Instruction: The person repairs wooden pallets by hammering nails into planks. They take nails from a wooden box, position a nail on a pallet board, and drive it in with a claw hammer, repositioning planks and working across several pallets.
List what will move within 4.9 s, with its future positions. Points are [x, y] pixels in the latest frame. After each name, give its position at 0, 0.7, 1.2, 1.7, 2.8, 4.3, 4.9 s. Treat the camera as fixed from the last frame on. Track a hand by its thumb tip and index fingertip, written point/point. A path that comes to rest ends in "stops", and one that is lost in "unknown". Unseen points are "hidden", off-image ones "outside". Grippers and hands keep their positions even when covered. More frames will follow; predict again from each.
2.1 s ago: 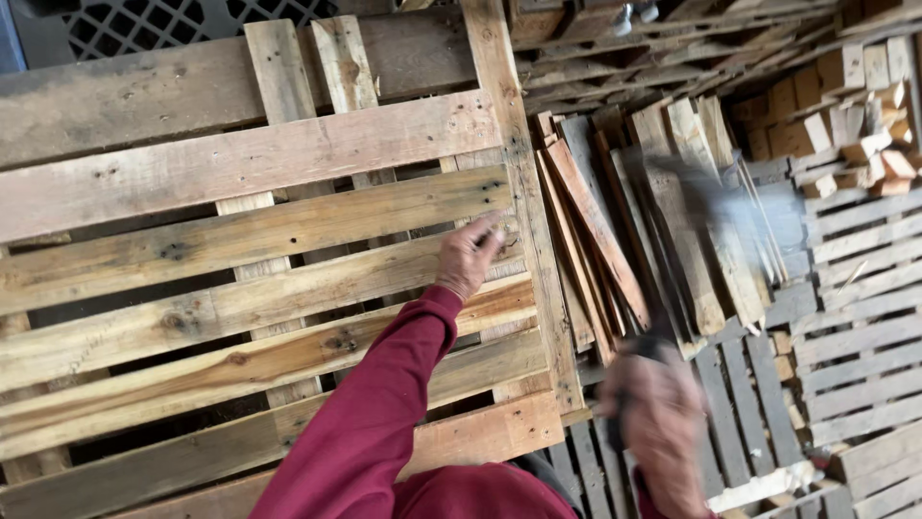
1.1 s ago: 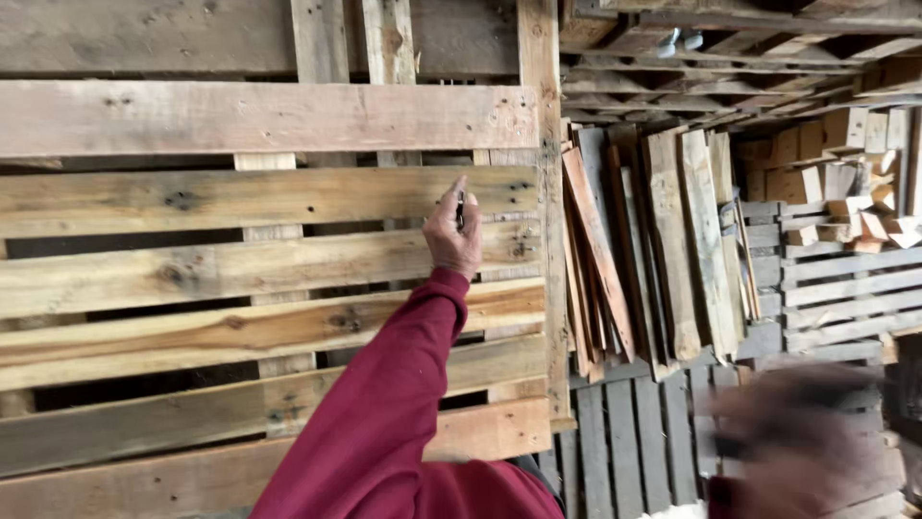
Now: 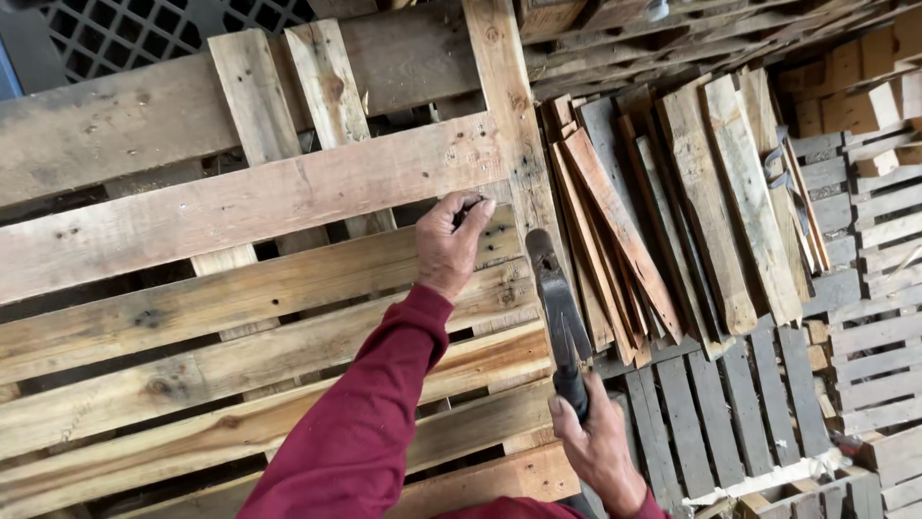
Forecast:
claw hammer with black grip: [562, 329] [561, 286] [556, 280] [531, 327] [512, 321] [636, 256] [718, 227]
bunch of dark nails: [461, 218] [463, 204] [463, 202] hidden hidden [424, 207] [416, 211]
single steel nail: [478, 202] [504, 208] [502, 211] [496, 223] stops
left hand: [491, 204]/[489, 210] [509, 216]/[510, 206] [509, 215]/[506, 213] [421, 234]/[403, 221] [421, 226]/[408, 231] [432, 190]/[432, 195] [422, 184]/[421, 200]
right hand: [555, 396]/[566, 394] [558, 349]/[562, 356] [561, 357]/[562, 367] [540, 390]/[548, 393] [521, 377]/[526, 391] [625, 302]/[611, 337] [706, 294]/[672, 311]

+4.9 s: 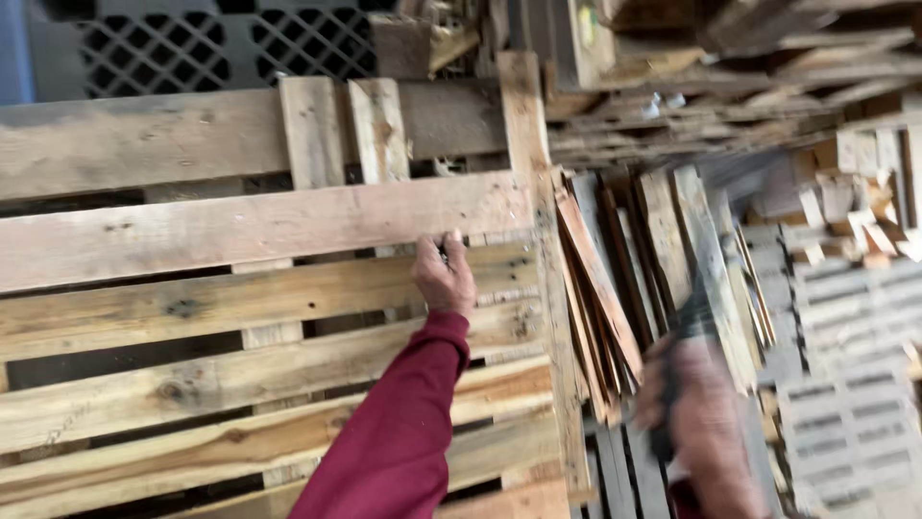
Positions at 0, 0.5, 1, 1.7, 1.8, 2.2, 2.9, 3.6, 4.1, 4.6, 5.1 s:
claw hammer with black grip: [700, 288] [635, 302] [606, 332] [572, 332] [647, 329] [576, 337] [828, 373] [582, 444] [544, 449] [533, 465] [505, 481]
bunch of dark nails: [442, 252] [448, 250] [448, 261] [487, 258] [485, 256] [455, 239] [454, 239] [419, 295] [452, 435] [457, 462] [483, 363]
single steel nail: hidden hidden [477, 248] [527, 272] [525, 269] [516, 289] stops
left hand: [451, 230]/[447, 243] [463, 229]/[453, 245] [476, 253]/[478, 255] [524, 273]/[524, 267] [518, 268]/[517, 252] [464, 224]/[458, 219] [460, 225]/[456, 222] [415, 270]/[430, 264] [459, 400]/[474, 389] [477, 431]/[478, 424] [510, 364]/[507, 361]
right hand: [692, 343]/[662, 357] [607, 370]/[604, 349] [587, 396]/[583, 388] [581, 402]/[572, 408] [638, 405]/[624, 401] [584, 390]/[586, 407] [765, 399]/[726, 363] [570, 503]/[563, 503] [530, 513]/outside outside/[508, 516] outside

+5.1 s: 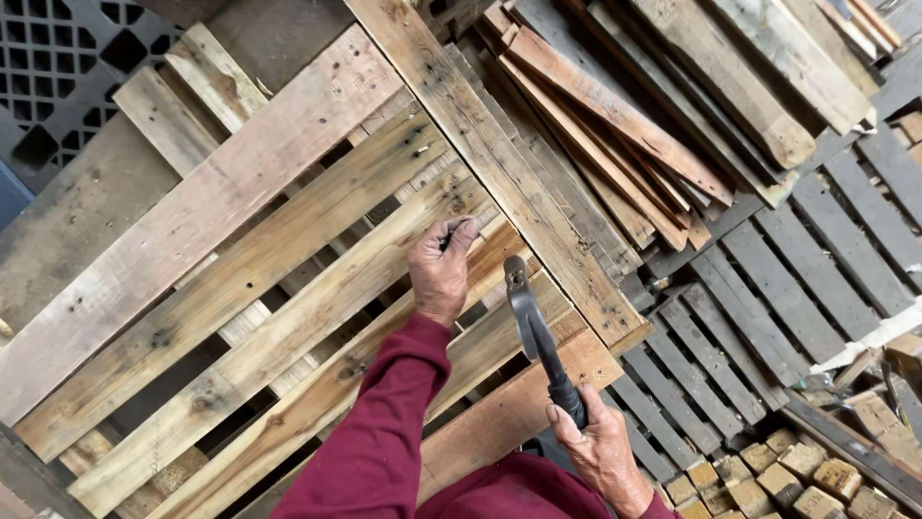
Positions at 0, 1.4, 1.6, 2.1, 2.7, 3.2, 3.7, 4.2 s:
claw hammer with black grip: [542, 339] [575, 317] [544, 329] [531, 332] outside [886, 419] outside [630, 282]
bunch of dark nails: [447, 239] hidden hidden hidden [448, 279] [441, 268] [436, 262] [433, 271]
left hand: [474, 225]/[474, 223] [492, 300]/[451, 248] [502, 305]/[448, 242] [502, 306]/[450, 260] [459, 270]/[446, 258] [448, 255]/[442, 246] [448, 251]/[440, 255] [421, 228]/[427, 239]
right hand: [550, 401]/[559, 395] [577, 380]/[576, 387] [553, 392]/[560, 402] [549, 394]/[557, 399] [738, 476]/[678, 458] [791, 424]/[747, 394] outside/[904, 409] [596, 364]/[589, 348]

